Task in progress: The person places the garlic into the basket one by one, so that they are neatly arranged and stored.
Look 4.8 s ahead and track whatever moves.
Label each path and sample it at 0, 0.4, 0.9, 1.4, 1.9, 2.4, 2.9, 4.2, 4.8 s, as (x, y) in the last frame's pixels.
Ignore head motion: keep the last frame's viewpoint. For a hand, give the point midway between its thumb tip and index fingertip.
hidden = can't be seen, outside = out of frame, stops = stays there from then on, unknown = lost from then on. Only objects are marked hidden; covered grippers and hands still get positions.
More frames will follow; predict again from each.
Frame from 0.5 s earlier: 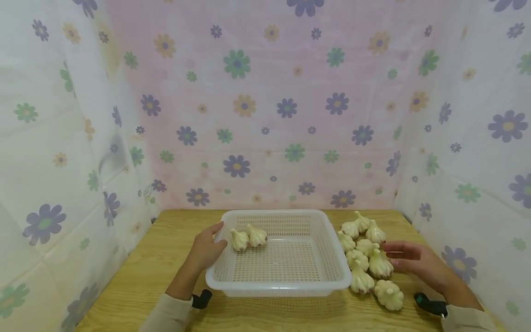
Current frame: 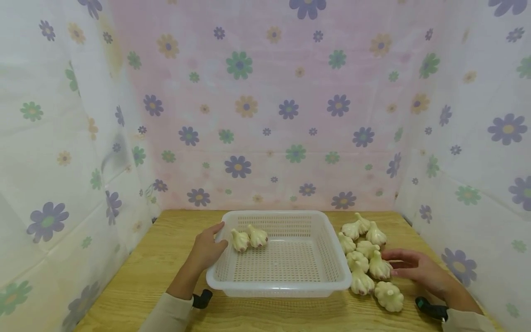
white garlic bulb: (380, 267) (380, 266) (381, 266) (381, 264) (383, 261) (385, 252) (374, 237) (322, 218) (300, 222)
right hand: (395, 264) (393, 266) (394, 266) (396, 265) (397, 262) (401, 252) (388, 237) (333, 218) (311, 223)

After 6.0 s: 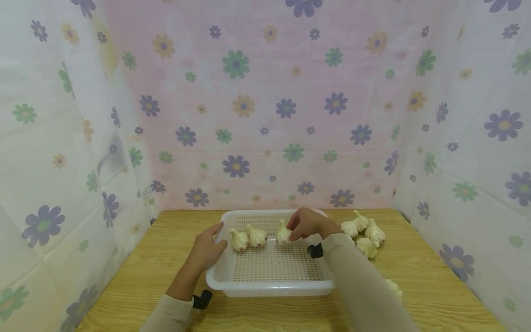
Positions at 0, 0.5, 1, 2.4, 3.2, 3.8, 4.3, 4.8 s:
right hand: (293, 236) (289, 238) (287, 238) (286, 239) (286, 237) (285, 226) (292, 224) (308, 228)

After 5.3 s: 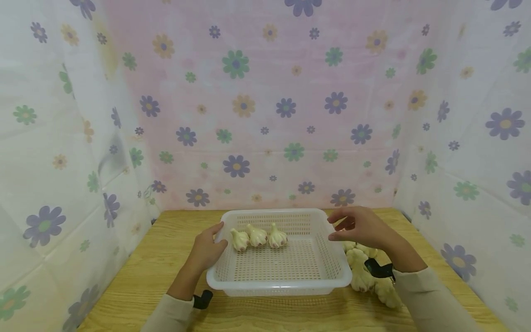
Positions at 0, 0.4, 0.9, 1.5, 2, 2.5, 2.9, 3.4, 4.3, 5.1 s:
white garlic bulb: (387, 292) (387, 292) (387, 292) (387, 292) (387, 292) (386, 288) (385, 281) (384, 277) (379, 251) (357, 220)
right hand: (334, 231) (356, 238) (379, 249) (400, 269) (400, 284) (394, 284) (393, 278) (393, 273) (389, 248) (367, 219)

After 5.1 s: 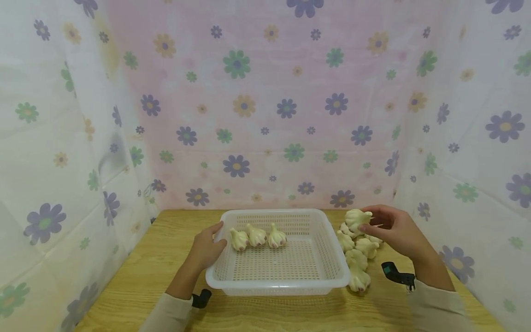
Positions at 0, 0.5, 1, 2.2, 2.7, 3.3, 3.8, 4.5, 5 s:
white garlic bulb: (357, 220) (340, 218) (326, 217) (298, 229) (294, 236) (292, 238) (293, 238) stops
right hand: (366, 220) (349, 217) (334, 215) (304, 229) (302, 236) (301, 238) (296, 235) (296, 232) (297, 230)

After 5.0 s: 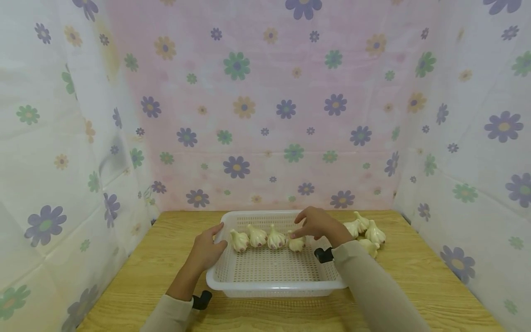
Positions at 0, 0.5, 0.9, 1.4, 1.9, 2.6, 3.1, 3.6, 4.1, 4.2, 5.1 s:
right hand: (298, 231) (304, 223) (319, 221) (348, 224) (368, 226) (386, 224) (391, 228) (385, 232) (385, 235) (385, 235) (390, 232)

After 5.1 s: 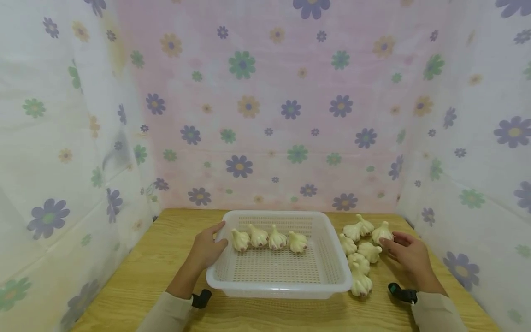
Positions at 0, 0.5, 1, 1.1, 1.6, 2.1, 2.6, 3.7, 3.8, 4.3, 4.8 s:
white garlic bulb: (382, 234) (386, 229) (378, 215) (374, 212) (351, 206) (325, 208) (299, 213) (257, 246) (255, 248) (246, 252) (242, 257)
right hand: (393, 237) (394, 231) (386, 215) (382, 212) (360, 207) (333, 208) (307, 213) (270, 248) (271, 245) (256, 253) (250, 256)

